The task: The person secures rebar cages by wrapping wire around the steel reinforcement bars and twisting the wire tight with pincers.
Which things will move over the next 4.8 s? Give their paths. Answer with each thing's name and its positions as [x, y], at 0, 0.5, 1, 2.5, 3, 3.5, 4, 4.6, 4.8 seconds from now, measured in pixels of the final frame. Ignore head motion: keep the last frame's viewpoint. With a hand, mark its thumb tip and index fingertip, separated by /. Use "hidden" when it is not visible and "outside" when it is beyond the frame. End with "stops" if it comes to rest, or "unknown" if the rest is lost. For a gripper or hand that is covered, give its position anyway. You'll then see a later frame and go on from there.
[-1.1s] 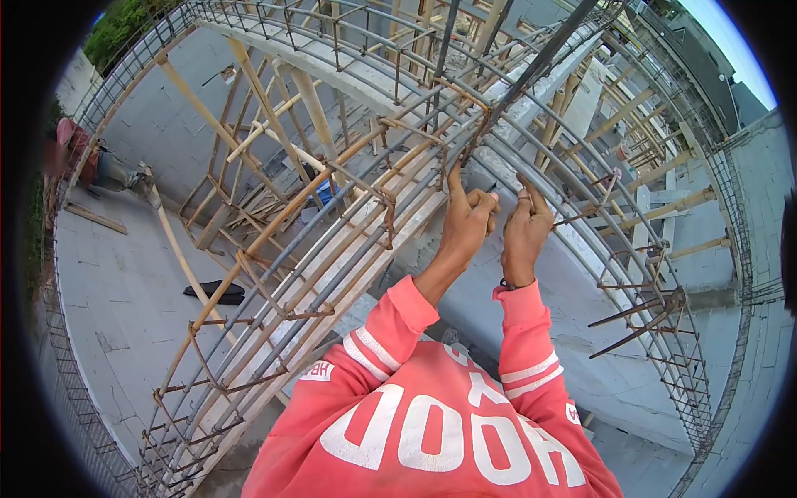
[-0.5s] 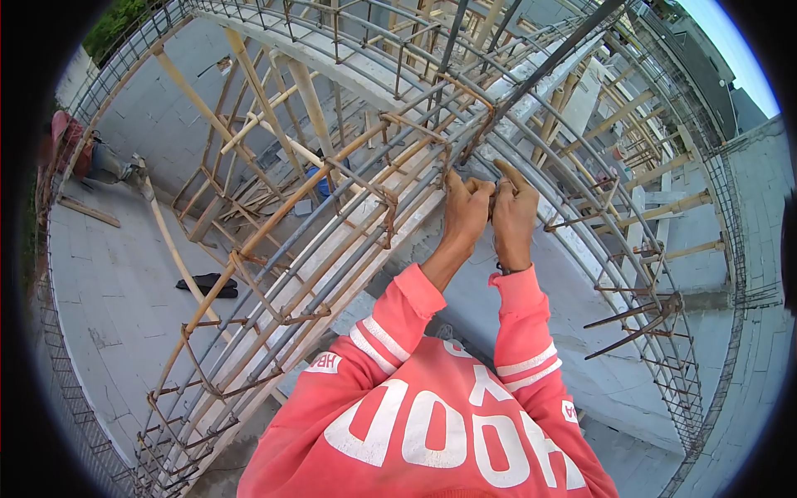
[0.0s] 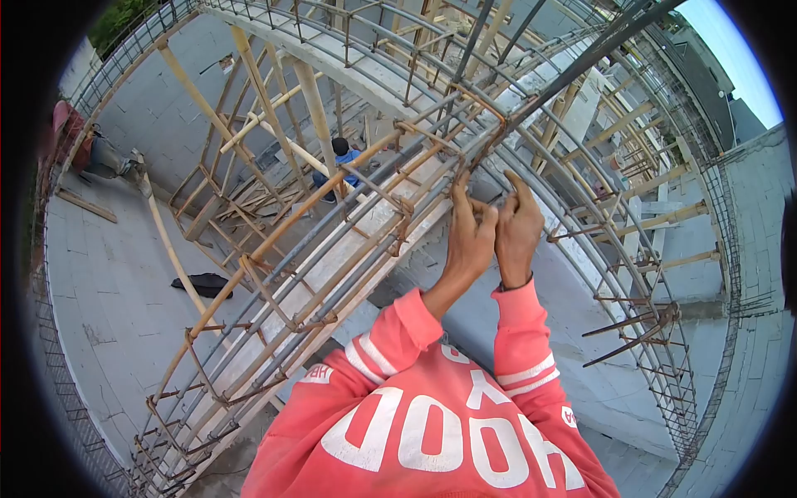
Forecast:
thin tie wire: [498, 205] [500, 243] [491, 217] [510, 243] [505, 232] [507, 243] [506, 249] [496, 207] [503, 200]
left hand: [488, 208]/[461, 174] [503, 211]/[510, 214] [484, 218]/[491, 228] [484, 216]/[486, 214] [493, 216]/[491, 217] [490, 217]/[485, 219] [494, 225]/[470, 197] [498, 214]/[463, 180] [509, 232]/[496, 195]
right hand: [513, 195]/[508, 173] [510, 271]/[509, 245] [545, 335]/[531, 321] [518, 268]/[518, 252] [531, 228]/[524, 213] [510, 268]/[518, 248] [530, 232]/[536, 214] [506, 195]/[505, 177] [506, 193]/[503, 175]

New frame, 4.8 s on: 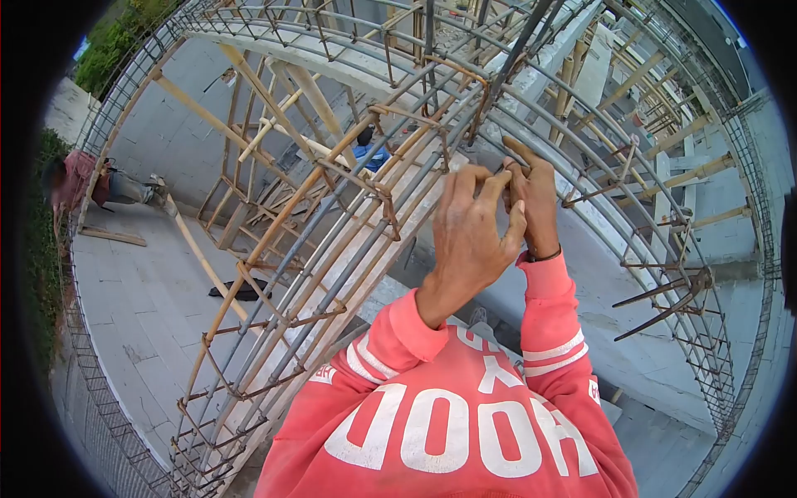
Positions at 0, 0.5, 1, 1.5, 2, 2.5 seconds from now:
thin tie wire: [504, 168] [494, 178] [491, 175] [496, 180] [493, 185] [500, 172]
left hand: [511, 202]/[491, 163] [499, 203]/[476, 165] [490, 196]/[461, 159] [500, 203]/[485, 171] [488, 187]/[479, 157] [510, 207]/[484, 161]

